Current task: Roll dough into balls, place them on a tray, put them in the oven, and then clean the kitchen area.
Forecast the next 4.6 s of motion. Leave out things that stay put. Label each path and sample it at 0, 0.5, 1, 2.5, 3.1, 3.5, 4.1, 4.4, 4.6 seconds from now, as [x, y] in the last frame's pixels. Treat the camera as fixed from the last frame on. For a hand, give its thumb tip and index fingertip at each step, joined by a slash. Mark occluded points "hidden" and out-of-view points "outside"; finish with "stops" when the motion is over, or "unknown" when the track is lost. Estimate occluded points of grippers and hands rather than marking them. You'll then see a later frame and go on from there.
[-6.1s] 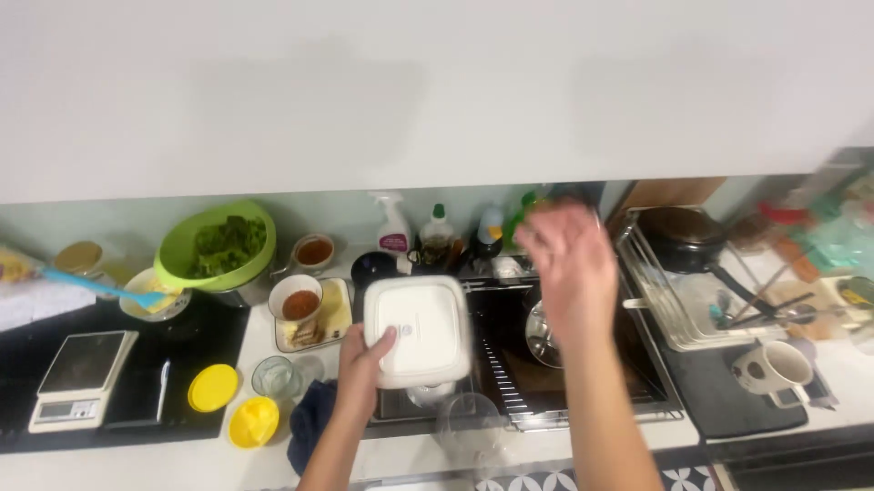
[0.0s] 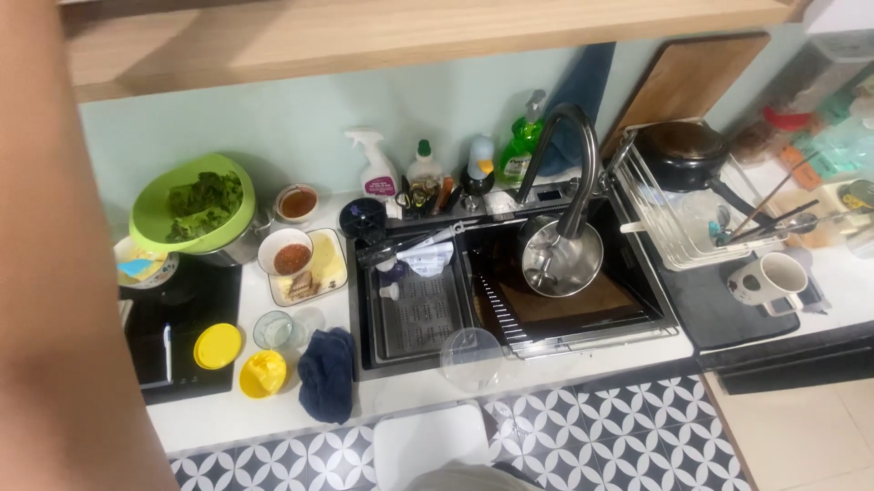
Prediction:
clear round plastic tub: [472, 360] [472, 360] [472, 360] [419, 313] [454, 320] [606, 278] [655, 135] hidden hidden
white lift-up cabinet door: hidden hidden [323, 88] [487, 51] stops
black saucepan: [680, 154] [680, 154] [680, 154] [680, 154] [680, 154] [680, 154] [680, 154] [703, 152] [703, 151]

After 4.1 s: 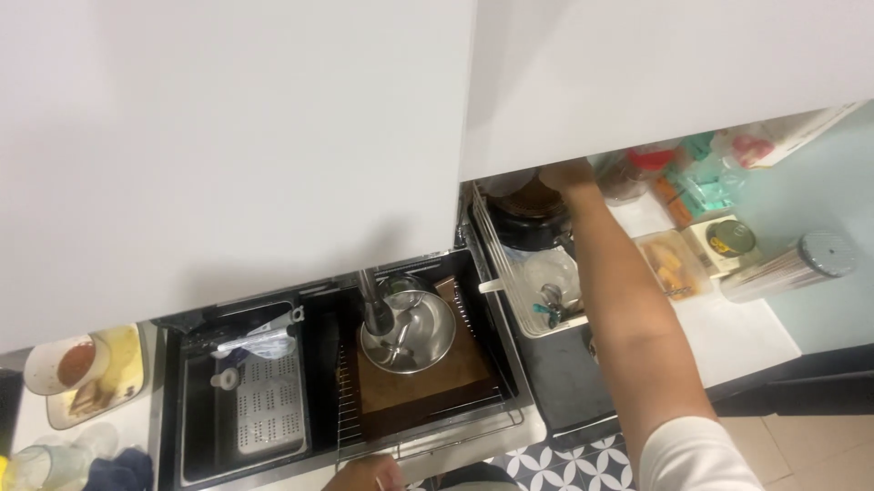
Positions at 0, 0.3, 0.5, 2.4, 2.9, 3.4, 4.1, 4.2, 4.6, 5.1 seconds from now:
black saucepan: [526, 211] [539, 207] [536, 209] hidden hidden hidden outside outside outside outside
left hand: outside/[398, 488] [464, 334]/[459, 309] [499, 210]/[481, 190] unknown
right hand: [544, 161]/[546, 142] [555, 226]/[561, 217] [567, 259]/[578, 257] outside outside outside outside outside outside outside

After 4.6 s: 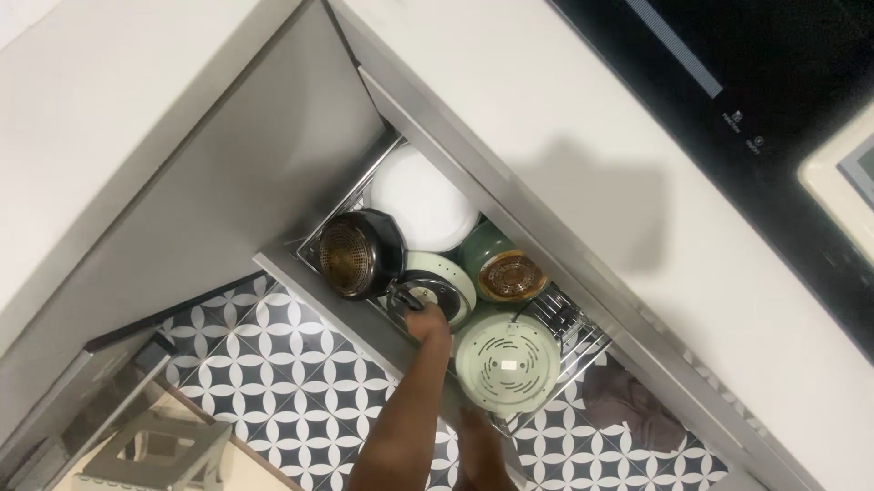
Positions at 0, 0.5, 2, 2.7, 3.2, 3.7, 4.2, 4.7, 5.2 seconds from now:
black saucepan: [361, 254] [378, 233] hidden hidden hidden hidden hidden hidden hidden
grey drawer with wire rack: [385, 361] [401, 342] [534, 268] [583, 314] [583, 314] hidden hidden hidden hidden
white plastic dough scraper: hidden hidden outside [576, 454] outside outside outside outside outside
left hand: [425, 301]/[417, 304] [460, 295]/[433, 296] [56, 49]/outside outside/[592, 485] outside outside outside outside outside
right hand: [463, 460]/[463, 443] [483, 417]/[481, 398] [564, 331]/[580, 305] unknown

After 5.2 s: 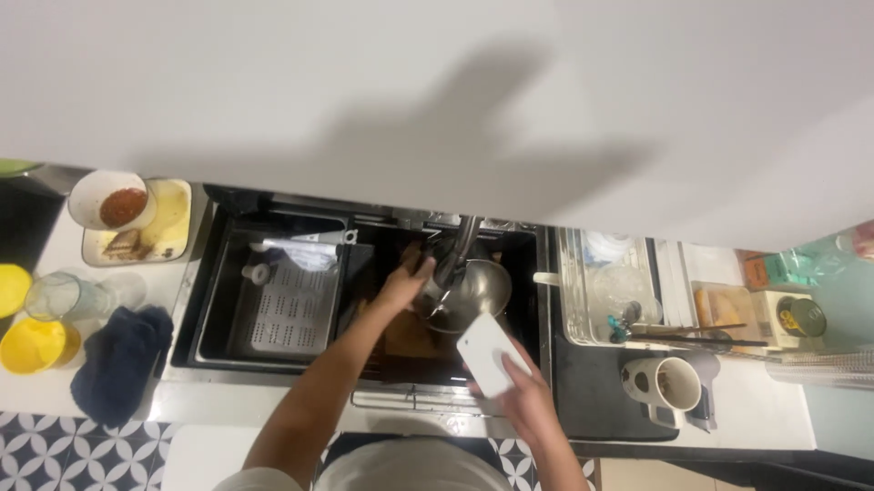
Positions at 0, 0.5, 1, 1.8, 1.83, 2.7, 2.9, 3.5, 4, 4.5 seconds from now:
white plastic dough scraper: [492, 356] [461, 302] [458, 303] [452, 294] [455, 291] [443, 274] [426, 279] [445, 308] [460, 306] [452, 306]
pink sponge: hidden [432, 285] [429, 279] hidden hidden hidden [410, 279] [437, 264] hidden hidden
steel mixing bowl: [466, 295] [488, 280] stops
left hand: [430, 257]/[423, 255] [430, 290]/[428, 280] [420, 278]/[420, 274] [453, 262]/[443, 250] [458, 271]/[447, 252] [447, 283]/[423, 257] [420, 287]/[416, 266] [448, 275]/[436, 257] [469, 275]/[463, 251] [456, 286]/[442, 261]
right hand: [503, 355]/[493, 331] [467, 295]/[467, 271] [484, 287]/[470, 271] [467, 277]/[443, 263] [469, 277]/[443, 266] [467, 280]/[443, 277] [442, 275]/[435, 279] [450, 262]/[412, 258] [480, 258]/[430, 251] [464, 260]/[428, 252]

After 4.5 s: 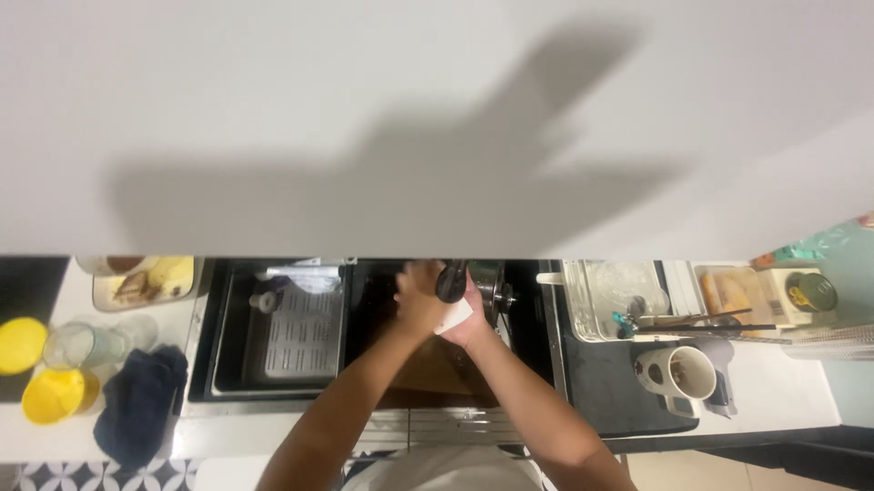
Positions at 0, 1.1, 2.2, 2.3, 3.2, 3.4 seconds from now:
white plastic dough scraper: [453, 311] [427, 300] [418, 301] [430, 323] [417, 301] [453, 310]
left hand: [455, 291]/[439, 267] [431, 240]/[422, 231] [466, 294]/[462, 274] [464, 289]/[458, 270] [420, 287]/[407, 275] [431, 281]/[413, 268]
right hand: [460, 264]/[424, 259] [436, 262]/[424, 267] [444, 275]/[408, 275] [443, 276]/[405, 278] [447, 274]/[401, 281] [462, 266]/[415, 272]

